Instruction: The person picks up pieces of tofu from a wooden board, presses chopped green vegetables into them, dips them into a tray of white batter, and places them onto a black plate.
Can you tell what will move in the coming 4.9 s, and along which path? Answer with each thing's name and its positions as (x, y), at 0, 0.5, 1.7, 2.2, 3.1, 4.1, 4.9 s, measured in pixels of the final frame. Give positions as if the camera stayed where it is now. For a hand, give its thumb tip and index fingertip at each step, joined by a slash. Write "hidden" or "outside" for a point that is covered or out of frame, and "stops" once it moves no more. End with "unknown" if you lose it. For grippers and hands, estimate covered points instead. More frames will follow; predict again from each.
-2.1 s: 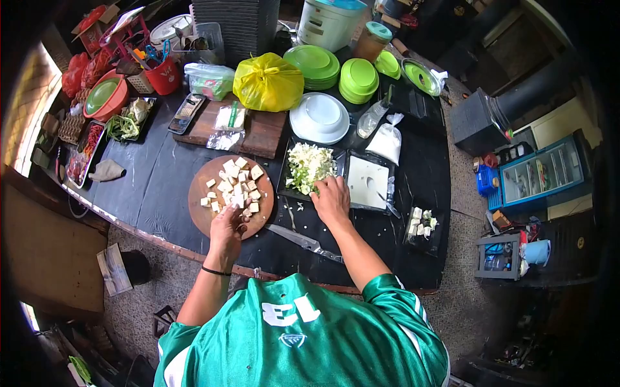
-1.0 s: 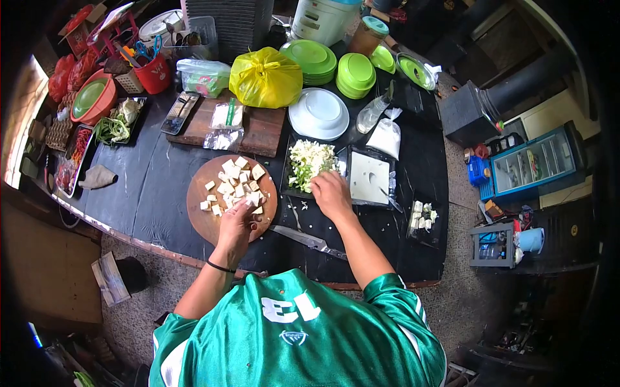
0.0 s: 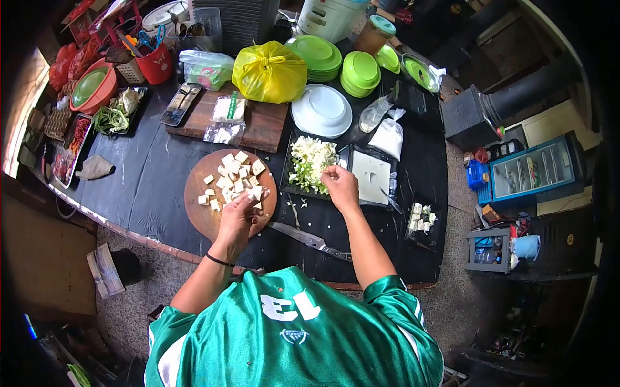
white tofu cube for stuffing: (256, 193) (268, 188) (291, 181) (268, 179) (274, 181) (294, 179) (294, 179)
pinch of chopped green vegetables: hidden (325, 168) (310, 171) (331, 178) (325, 168) (301, 174) (300, 176)
left hand: (250, 195)/(258, 192) (255, 188)/(266, 190) (281, 181)/(292, 181) (260, 179)/(270, 178) (264, 181)/(275, 181) (291, 180)/(300, 183) (292, 181)/(300, 181)
right hand: (323, 175)/(325, 173) (323, 166)/(327, 165) (313, 170)/(315, 167) (328, 174)/(329, 176) (320, 167)/(323, 166) (302, 181)/(307, 171) (305, 171)/(300, 168)

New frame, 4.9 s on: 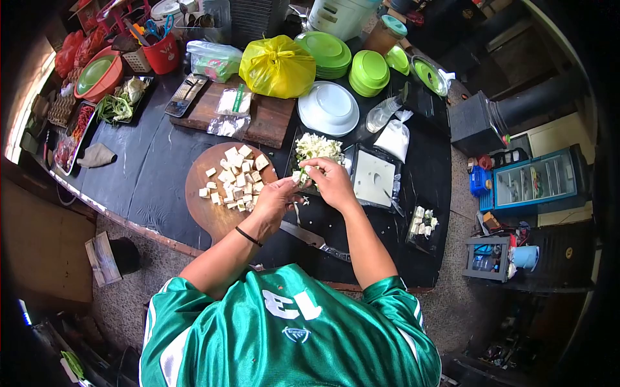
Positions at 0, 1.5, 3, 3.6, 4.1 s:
white tofu cube for stuffing: (297, 176) (297, 182) (294, 183) (292, 181) (230, 192)
pinch of chopped green vegetables: (303, 173) (300, 180) hidden hidden (231, 192)
left hand: (295, 178)/(303, 179) (290, 179)/(298, 183) (288, 179)/(296, 185) (283, 178)/(290, 189) (219, 196)/(229, 195)
right hand: (309, 168)/(304, 165) (302, 180)/(302, 174) (302, 185)/(303, 177) (303, 191)/(300, 179) (274, 174)/(272, 166)

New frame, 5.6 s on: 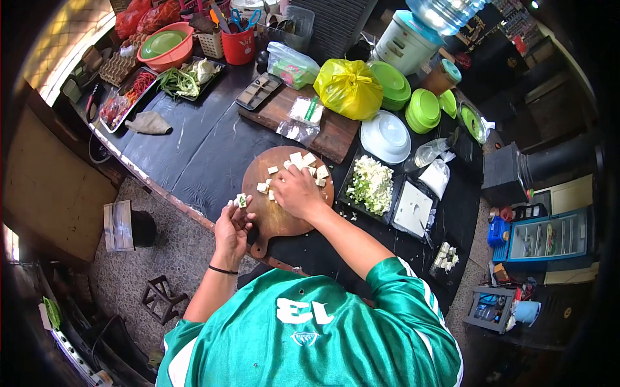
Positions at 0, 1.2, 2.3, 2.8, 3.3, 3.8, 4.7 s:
right hand: (276, 191)/(275, 184) (307, 167)/(305, 161) (290, 155)/(294, 150) (283, 175)/(283, 170) (274, 180)/(270, 179) (272, 177)/(266, 173) (279, 176)/(275, 174)

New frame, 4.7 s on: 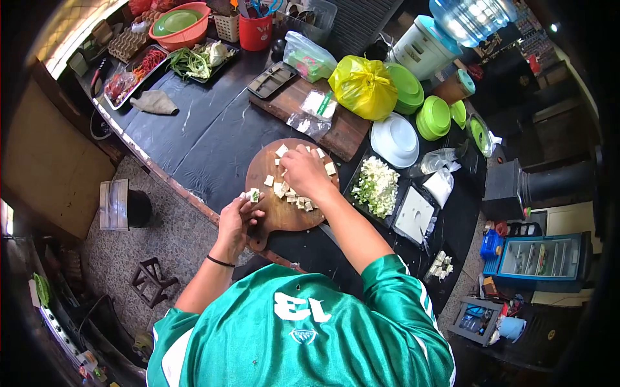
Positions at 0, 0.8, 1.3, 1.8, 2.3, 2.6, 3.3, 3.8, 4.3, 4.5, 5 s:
white tofu cube for stuffing: (254, 195) (249, 198) (259, 196) (267, 197) (272, 199) (275, 200) (308, 214) (356, 236) (392, 245) (399, 246) hidden
small white tofu slice: hidden hidden (283, 177) (271, 196) (277, 197) (279, 198) (311, 213) (358, 235) (394, 245) (401, 245) hidden
left hand: (243, 196)/(255, 194) (237, 198)/(250, 196) (248, 195)/(261, 195) (260, 191)/(274, 201) (274, 198)/(281, 198) (276, 200)/(282, 200) (308, 216)/(310, 214) (356, 236)/(355, 236) (389, 245)/(387, 248) (396, 245)/(393, 248) (386, 237)/(382, 227)
right hand: (287, 169)/(283, 167) (281, 192)/(279, 186) (286, 182)/(288, 172) (283, 201)/(275, 196) (289, 200)/(283, 190) (286, 200)/(285, 192) (317, 216)/(320, 210) (367, 237)/(367, 233) (397, 249)/(396, 241) (402, 249)/(400, 243) (422, 204)/(423, 200)

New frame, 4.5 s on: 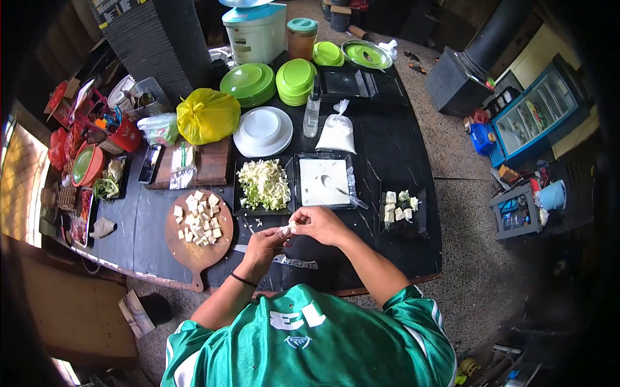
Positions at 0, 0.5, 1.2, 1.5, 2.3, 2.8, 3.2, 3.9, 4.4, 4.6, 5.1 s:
white tofu cube for stuffing: (292, 228) hidden hidden hidden (324, 178) hidden hidden (330, 173) (353, 177) (390, 186) (401, 201)
small white tofu slice: (294, 226) hidden hidden hidden hidden hidden hidden (330, 172) (353, 177) (390, 185) (401, 201)
left hand: (286, 229)/(291, 232) (273, 228)/(272, 219) (263, 230)/(265, 225) (262, 233)/(265, 227) (267, 230)/(269, 226) (263, 232)/(265, 227) (263, 233)/(266, 228) (269, 233)/(272, 228) (273, 237)/(275, 232) stops
right hand: (291, 230)/(293, 224) (313, 169)/(312, 164) (311, 186)/(312, 178) (313, 185)/(310, 180) (314, 177)/(317, 171) (310, 184)/(310, 179) (310, 189)/(311, 180) (326, 178)/(328, 171) (351, 177)/(353, 173) (392, 186)/(393, 182) (401, 201)/(404, 197)

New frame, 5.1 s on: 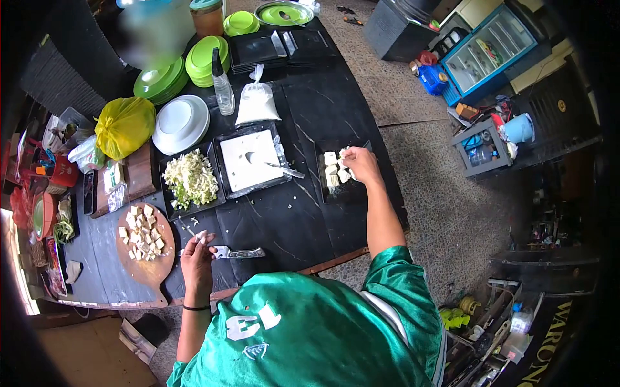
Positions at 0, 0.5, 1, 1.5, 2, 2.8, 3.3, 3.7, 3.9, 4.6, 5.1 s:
white tofu cube: (148, 211) (148, 211) (148, 211) (148, 211) (148, 211) (148, 211) (151, 217) (153, 213) (158, 217) (201, 183) (234, 159)
left hand: (201, 239)/(204, 233) (201, 241)/(205, 235) (197, 243)/(199, 236) (156, 262)/(147, 258) (144, 267)/(138, 262) (120, 242)/(112, 235) (128, 220)/(129, 213) (121, 227)/(117, 216) (112, 232)/(111, 225) (141, 267)/(133, 256) (143, 268)/(135, 258)
right hand: (343, 161)/(345, 155) (348, 157)/(351, 157) (349, 155)/(353, 154) (203, 209)/(204, 203) (147, 228)/(139, 217) (150, 228)/(145, 215) (145, 215)/(142, 211) (147, 211)/(144, 207) (153, 220)/(148, 211) (228, 149)/(227, 146) (231, 161)/(229, 157)

